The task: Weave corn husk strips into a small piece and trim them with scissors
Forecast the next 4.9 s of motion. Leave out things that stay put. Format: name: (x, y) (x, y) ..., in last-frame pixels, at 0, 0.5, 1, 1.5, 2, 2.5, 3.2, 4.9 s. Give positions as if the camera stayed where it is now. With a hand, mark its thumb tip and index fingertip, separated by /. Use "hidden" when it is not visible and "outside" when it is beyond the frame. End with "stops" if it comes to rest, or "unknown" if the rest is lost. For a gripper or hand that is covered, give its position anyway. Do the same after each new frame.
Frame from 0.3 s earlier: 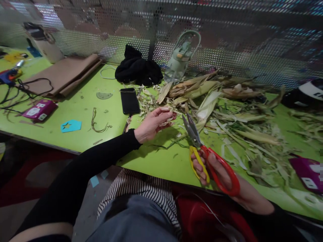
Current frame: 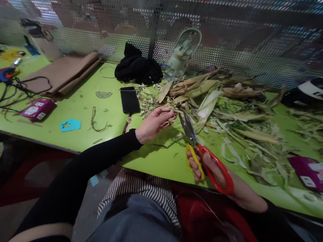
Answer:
red and yellow handled scissors: (200, 151) (197, 146) (197, 146) (197, 146) (198, 146) (197, 146) (199, 146) (219, 158)
small woven corn husk piece: (172, 115) (172, 113) (173, 113) (173, 114) (174, 114) (174, 113) (175, 115) (178, 132)
left hand: (173, 112)/(169, 111) (173, 112)/(168, 111) (174, 113)/(169, 112) (175, 114)/(169, 112) (175, 114)/(170, 113) (175, 114)/(170, 112) (176, 115)/(171, 113) (184, 131)/(179, 136)
right hand: (200, 150)/(192, 160) (199, 145)/(188, 154) (200, 145)/(184, 152) (200, 145)/(185, 154) (201, 145)/(186, 153) (200, 146)/(186, 153) (200, 144)/(187, 154) (220, 168)/(215, 163)

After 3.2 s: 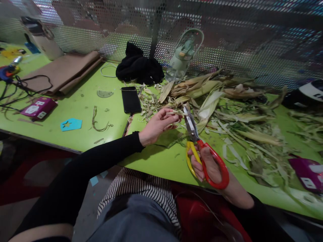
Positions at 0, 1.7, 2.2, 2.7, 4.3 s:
red and yellow handled scissors: (200, 147) (221, 159) (220, 149) (219, 142) (244, 148)
small woven corn husk piece: (177, 116) (180, 133) (180, 132) (181, 127) (184, 131)
left hand: (177, 116)/(173, 114) (186, 132)/(181, 136) (185, 133)/(179, 137) (181, 123)/(181, 123) (188, 132)/(179, 137)
right hand: (202, 145)/(188, 154) (223, 169)/(216, 164) unknown

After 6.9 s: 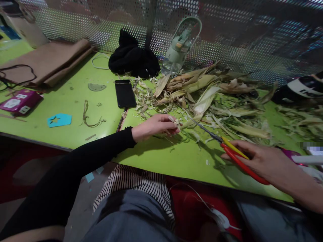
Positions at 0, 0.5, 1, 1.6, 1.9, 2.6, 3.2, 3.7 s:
red and yellow handled scissors: (225, 145) (221, 131) (219, 134) (222, 135) stops
small woven corn husk piece: (176, 126) (169, 124) (172, 122) (172, 121) (174, 125) (176, 127) stops
left hand: (179, 125)/(177, 127) (176, 118)/(173, 115) (176, 116)/(174, 110) (173, 115)/(168, 116) (174, 116)/(174, 114) (176, 118)/(172, 120) (174, 117)/(171, 121) (174, 120)/(171, 122)
right hand: (218, 151)/(222, 149) (217, 136)/(221, 139) (219, 137)/(227, 139) (174, 115)/(174, 117) (173, 119)/(174, 121) (173, 121)/(173, 123) stops

